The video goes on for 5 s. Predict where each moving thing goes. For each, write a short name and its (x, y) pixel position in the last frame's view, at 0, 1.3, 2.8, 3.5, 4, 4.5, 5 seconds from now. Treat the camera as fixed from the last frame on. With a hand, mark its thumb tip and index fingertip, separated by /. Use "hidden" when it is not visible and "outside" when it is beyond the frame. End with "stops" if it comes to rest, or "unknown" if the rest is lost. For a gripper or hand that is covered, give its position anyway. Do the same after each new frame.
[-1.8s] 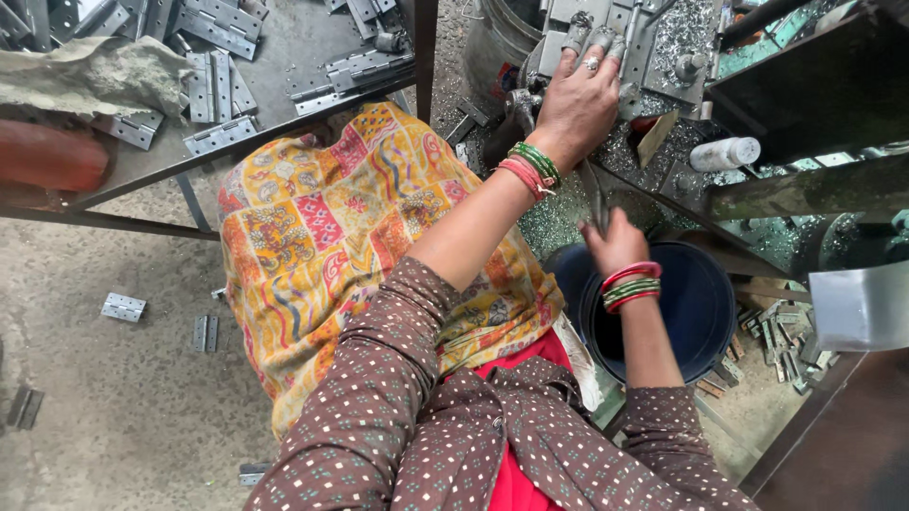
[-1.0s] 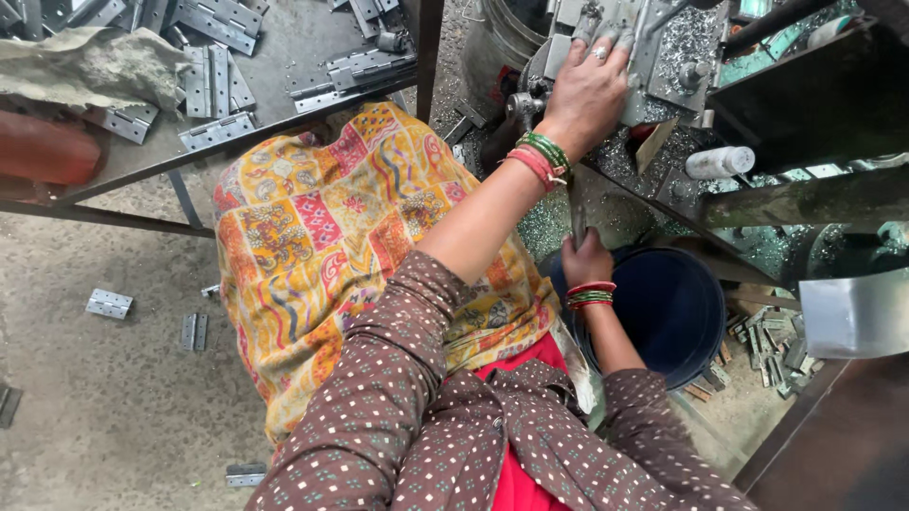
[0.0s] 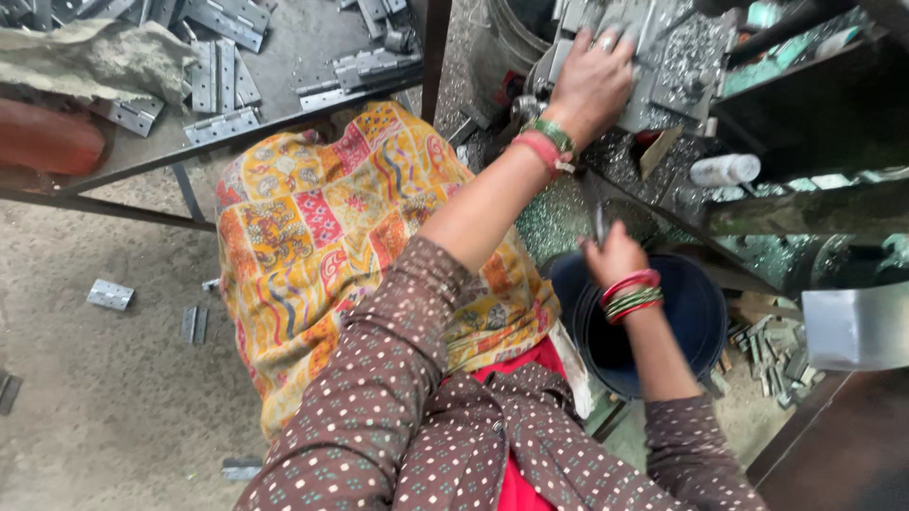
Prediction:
metal machine lever: (594, 206) (608, 205) (581, 203) (581, 210) (599, 196) (590, 203) (571, 201)
steel hinge: (635, 35) (650, 129) (637, 51) (639, 49) (645, 34) (642, 37) (634, 29)
left hand: (623, 73)/(622, 62) (637, 116)/(637, 92) (618, 94)/(620, 63) (626, 77)/(630, 48) (629, 69)/(629, 47) (625, 75)/(623, 59) (625, 62)/(620, 58)
right hand: (579, 237)/(610, 238) (638, 205)/(661, 196) (566, 228)/(593, 219) (571, 232)/(595, 226) (579, 231)/(612, 230) (573, 233)/(605, 225) (560, 229)/(580, 227)

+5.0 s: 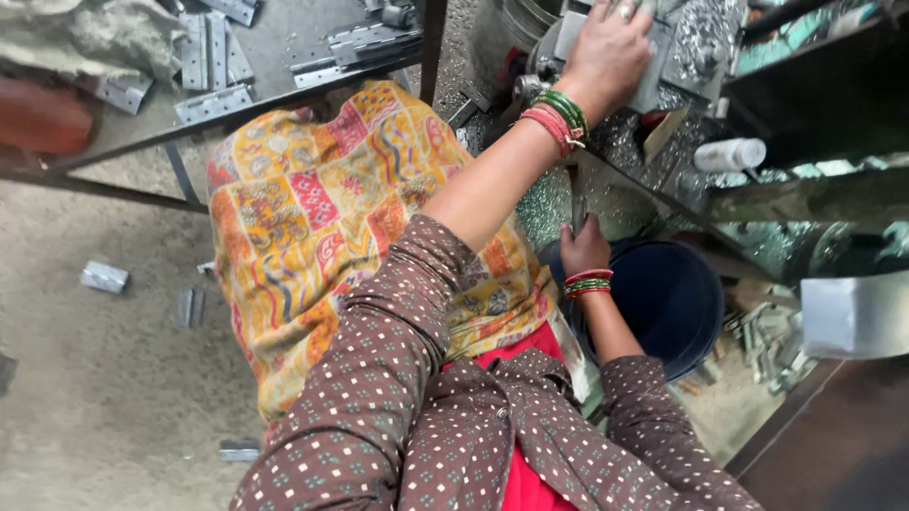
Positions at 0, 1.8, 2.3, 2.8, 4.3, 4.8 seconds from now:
metal machine lever: (577, 196) (568, 168) (570, 163) (576, 149) (555, 186) (562, 181)
steel hinge: (203, 51) hidden hidden hidden (604, 6) outside
right hand: (565, 224)/(584, 223) (569, 215)/(588, 223) (566, 211)/(585, 222) (566, 194)/(600, 193) (541, 213)/(560, 211) (549, 208)/(571, 210)

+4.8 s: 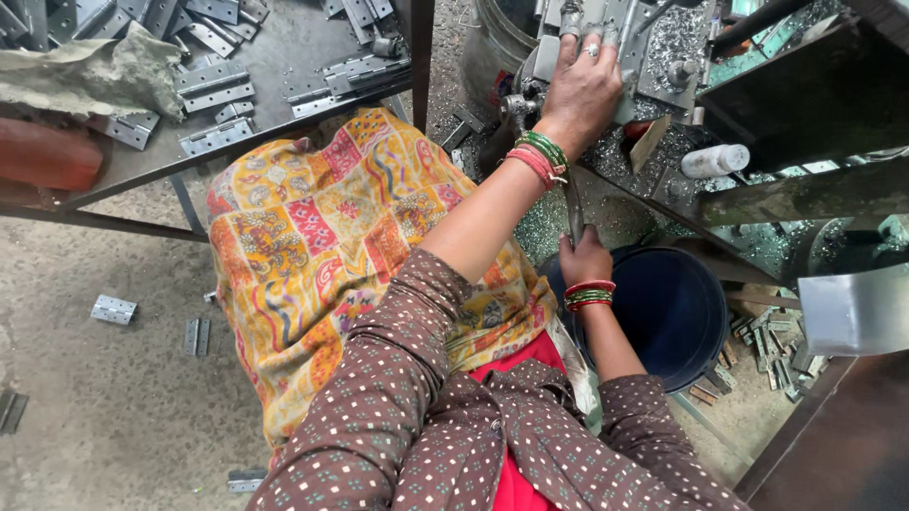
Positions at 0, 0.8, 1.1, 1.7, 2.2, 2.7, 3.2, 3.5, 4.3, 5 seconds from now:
metal machine lever: (574, 206) (574, 202) (587, 198) stops
steel hinge: (619, 31) (613, 38) (614, 35) (617, 30) (619, 28) (620, 131) (628, 26) (609, 61) (617, 55) (626, 31)
left hand: (605, 75)/(603, 58) (602, 72)/(599, 52) (602, 74)/(599, 56) (605, 70)/(601, 57) (607, 60)/(602, 46) (608, 153)/(610, 136) (630, 52)/(630, 41) (582, 68)/(586, 41) (603, 96)/(596, 84) (612, 76)/(607, 62)
right hand: (563, 232)/(584, 232) (562, 234)/(583, 233) (567, 233)/(596, 236) (567, 238)/(599, 237) (564, 238)/(591, 241) (612, 212)/(637, 197) (613, 213)/(633, 201) (612, 214)/(630, 202) (580, 221)/(606, 212) (566, 231)/(592, 227)

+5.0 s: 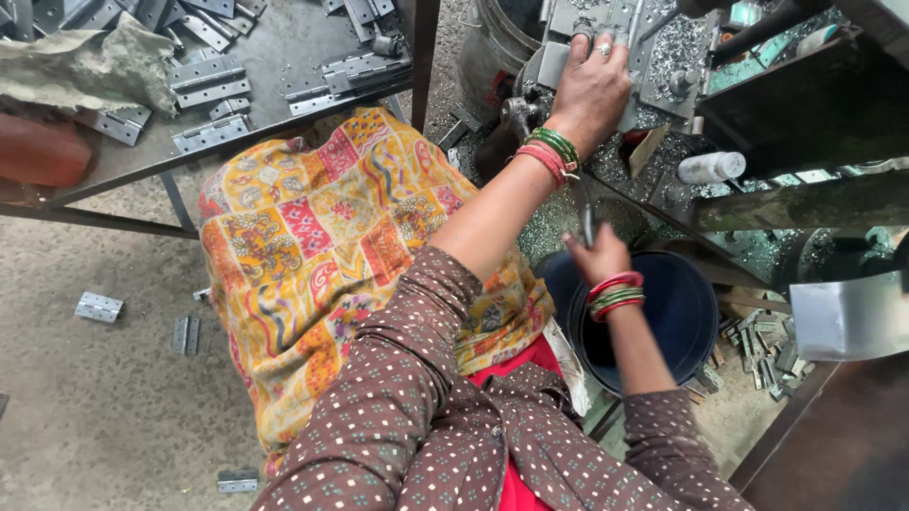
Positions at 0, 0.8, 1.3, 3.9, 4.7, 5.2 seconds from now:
metal machine lever: (585, 207) (571, 212) (588, 204) (565, 190) (580, 196) (572, 194)
steel hinge: (209, 81) (209, 81) (209, 81) hidden (573, 70) (589, 57)
left hand: (616, 81)/(610, 65) (611, 83)/(606, 71) (613, 83)/(607, 77) (265, 67)/(263, 59) (557, 90)/(545, 43) (573, 103)/(573, 82)
right hand: (564, 234)/(591, 232) (561, 238)/(582, 239) (567, 240)/(598, 242) (591, 214)/(598, 216) (578, 213)/(594, 209) (558, 224)/(587, 223)

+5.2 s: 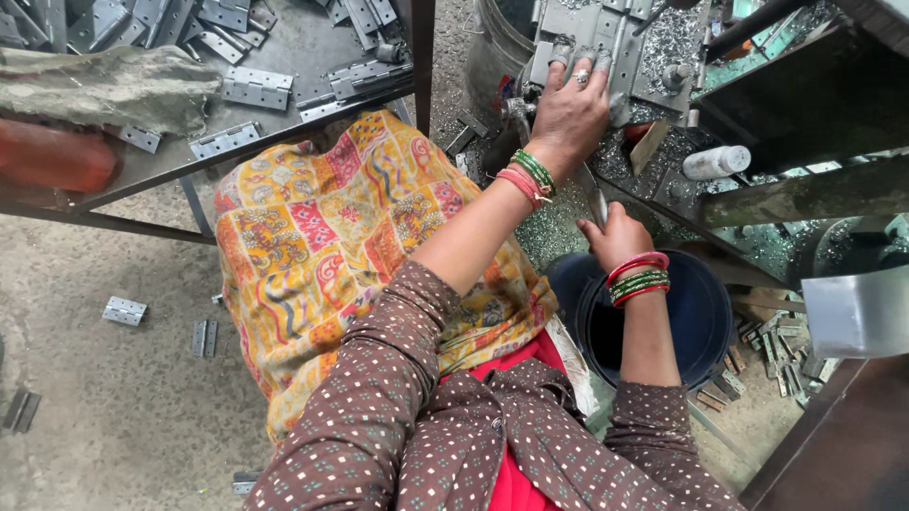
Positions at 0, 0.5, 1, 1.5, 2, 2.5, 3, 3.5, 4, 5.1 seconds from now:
metal machine lever: (595, 192) (566, 210) (573, 208) (579, 206) (589, 199) (578, 208) (590, 197) (590, 197) (590, 197) (570, 211)
steel hinge: (614, 50) (611, 55) (618, 36) (616, 30) (619, 32) (623, 24) (619, 104) (611, 67) (622, 69) (621, 48)
left hand: (597, 99)/(596, 78) (593, 105)/(593, 87) (604, 78)/(602, 62) (602, 71)/(599, 63) (607, 73)/(602, 71) (606, 62)/(601, 60) (609, 137)/(613, 118) (598, 71)/(599, 44) (599, 113)/(599, 85) (603, 84)/(601, 74)
right hand: (581, 222)/(610, 222) (555, 240)/(575, 236) (558, 232)/(577, 233) (567, 231)/(589, 232) (569, 238)/(599, 236) (563, 232)/(586, 234) (608, 208)/(637, 193) (605, 214)/(630, 197) (599, 215)/(620, 200) (558, 234)/(578, 236)

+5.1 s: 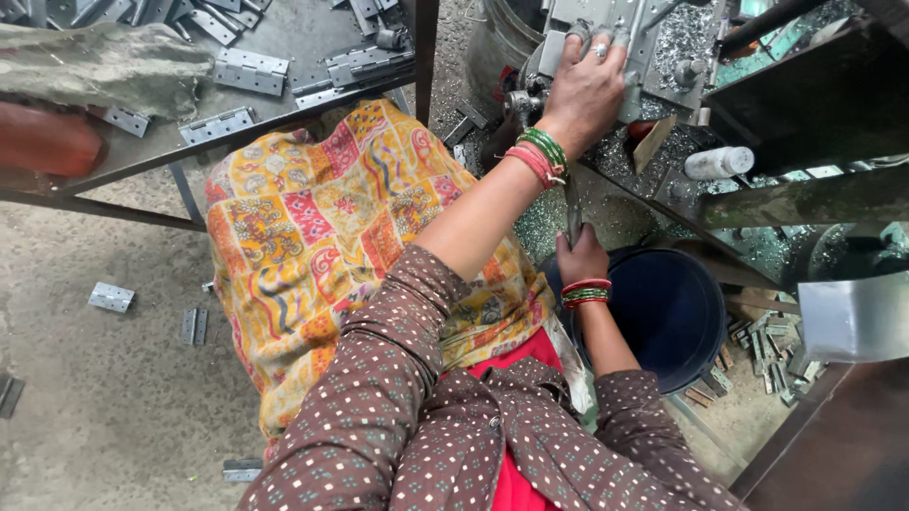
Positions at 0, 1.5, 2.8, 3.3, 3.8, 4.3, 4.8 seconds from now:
metal machine lever: (574, 207) (568, 204) (576, 180) (570, 185) (571, 181) (577, 181) (570, 186)
steel hinge: (633, 43) (613, 21) hidden hidden hidden hidden hidden
steel hinge: (251, 71) (251, 71) hidden hidden hidden (285, 52) (514, 35)

